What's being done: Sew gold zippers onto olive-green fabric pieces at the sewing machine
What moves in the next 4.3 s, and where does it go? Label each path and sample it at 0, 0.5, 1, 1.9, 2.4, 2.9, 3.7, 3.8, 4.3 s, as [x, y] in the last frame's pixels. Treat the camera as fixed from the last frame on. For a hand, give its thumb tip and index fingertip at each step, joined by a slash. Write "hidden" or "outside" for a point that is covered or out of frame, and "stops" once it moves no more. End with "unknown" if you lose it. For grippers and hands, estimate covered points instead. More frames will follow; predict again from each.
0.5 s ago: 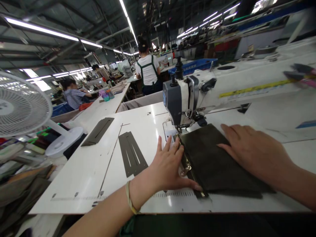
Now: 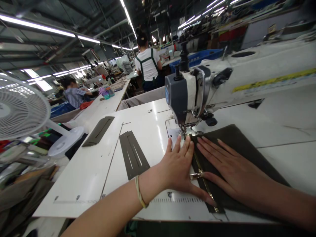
olive fabric piece with gold zipper: [232, 168] [233, 170] [218, 164] [235, 169] [237, 179] [243, 177] [245, 162] [245, 163] [242, 164]
slotted olive fabric strip: [138, 153] [138, 153] [157, 170] [177, 181] [174, 183] [202, 178] [190, 170] [190, 171] [198, 170]
slotted olive fabric strip: [129, 157] [129, 157] [140, 160] [132, 150] stops
left hand: [212, 205]/[195, 142] [167, 197]/[152, 164] [157, 201]/[153, 180] [177, 206]/[174, 175] [161, 170]/[174, 164] [194, 165]/[199, 157] [185, 161]/[199, 152] [186, 161]/[201, 153] [195, 162]/[198, 154]
right hand: [203, 173]/[198, 146] [202, 168]/[192, 149] [203, 166]/[194, 148] [203, 160]/[192, 146] [206, 171]/[195, 151] [212, 172]/[199, 152] [205, 167]/[196, 147] [204, 167]/[196, 146] [210, 170]/[194, 151]

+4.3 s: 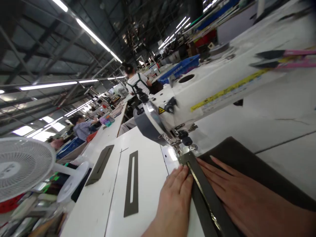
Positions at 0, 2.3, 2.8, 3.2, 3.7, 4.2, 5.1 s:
olive fabric piece with gold zipper: [242, 184] [226, 168] [220, 162] [215, 150] [209, 144] [207, 148] [212, 151]
slotted olive fabric strip: [203, 196] [191, 178] [189, 172] [185, 160] [181, 155] [186, 157] [190, 156]
left hand: [191, 190]/[195, 177] [182, 173]/[186, 165] [188, 170]/[188, 164] [181, 162]/[183, 160] [181, 165]/[184, 162] [185, 167]/[187, 161] [186, 162]/[190, 161]

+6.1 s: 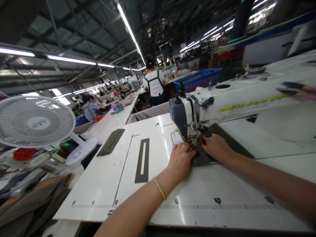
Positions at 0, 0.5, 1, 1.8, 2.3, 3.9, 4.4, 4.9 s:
olive fabric piece with gold zipper: [218, 144] [222, 142] [217, 138] [217, 135] [217, 136] [227, 149] [231, 166] [228, 167]
slotted olive fabric strip: [198, 150] [197, 150] [196, 146] [194, 144] [193, 144] [215, 128] [226, 147] [216, 144]
left hand: [190, 159]/[197, 154] [196, 161]/[198, 159] [191, 154]/[193, 153] [190, 150]/[190, 150] [188, 151]/[191, 150] [191, 152]/[191, 158] [247, 193]/[256, 183] [192, 153]/[194, 150]

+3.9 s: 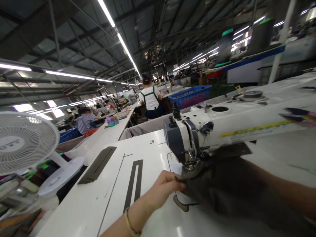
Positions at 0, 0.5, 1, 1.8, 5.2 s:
olive fabric piece with gold zipper: [237, 188] [243, 206] [242, 211] [235, 207] [250, 218]
slotted olive fabric strip: [217, 157] [232, 177] [220, 175] [226, 166] [205, 202]
left hand: [193, 190]/[193, 196] outside [194, 186]/[195, 182] [189, 179]/[192, 181] [203, 219]/[204, 225]

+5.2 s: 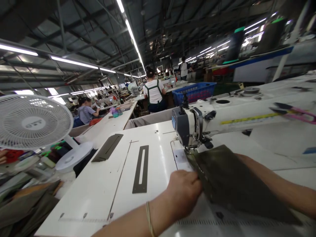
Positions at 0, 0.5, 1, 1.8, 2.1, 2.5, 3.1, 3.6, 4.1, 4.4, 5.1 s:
olive fabric piece with gold zipper: [235, 181] [232, 181] [231, 183] [231, 182] [225, 175] [231, 179] [235, 183] [233, 180] [230, 180] [224, 170] [223, 165]
slotted olive fabric strip: [201, 172] [204, 182] [206, 186] [209, 185] [206, 179] [207, 181] [209, 189] [210, 186] [203, 181] [200, 172] [201, 172]
left hand: [199, 183]/[199, 187] [191, 171]/[193, 171] [190, 170]/[192, 170] [190, 167]/[190, 169] [188, 161]/[190, 160] [197, 162]/[199, 162] [194, 162]/[196, 162] [194, 160]/[195, 162] [191, 165]/[193, 161] [190, 170]/[194, 165] [193, 166]/[195, 163]

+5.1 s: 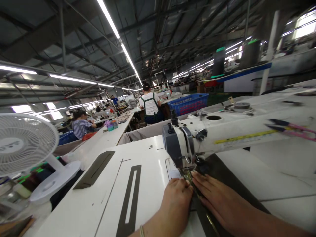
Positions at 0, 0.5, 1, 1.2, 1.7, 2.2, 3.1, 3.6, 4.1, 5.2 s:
olive fabric piece with gold zipper: [227, 194] [227, 191] [223, 186] [222, 187] [219, 184] [221, 181] [223, 184] [223, 185] [222, 182] [216, 175]
slotted olive fabric strip: [202, 204] [202, 203] [198, 195] [198, 194] [199, 193] [200, 192] [193, 181] [194, 183] [192, 179] [192, 180]
left hand: [192, 193]/[195, 191] [196, 202]/[197, 199] [192, 195]/[193, 193] [191, 193]/[194, 187] [192, 191]/[193, 188] [191, 191]/[194, 188] [194, 205]/[200, 203] [196, 205]/[197, 205] [198, 209]/[202, 203] [192, 197]/[194, 195]
right hand: [204, 196]/[191, 182] [201, 188]/[190, 181] [195, 178]/[190, 181] [195, 176]/[197, 181] [194, 172]/[196, 177] [193, 167]/[195, 171] [215, 211]/[198, 201] [206, 203]/[194, 198] [212, 210]/[196, 201] [209, 195]/[193, 189]

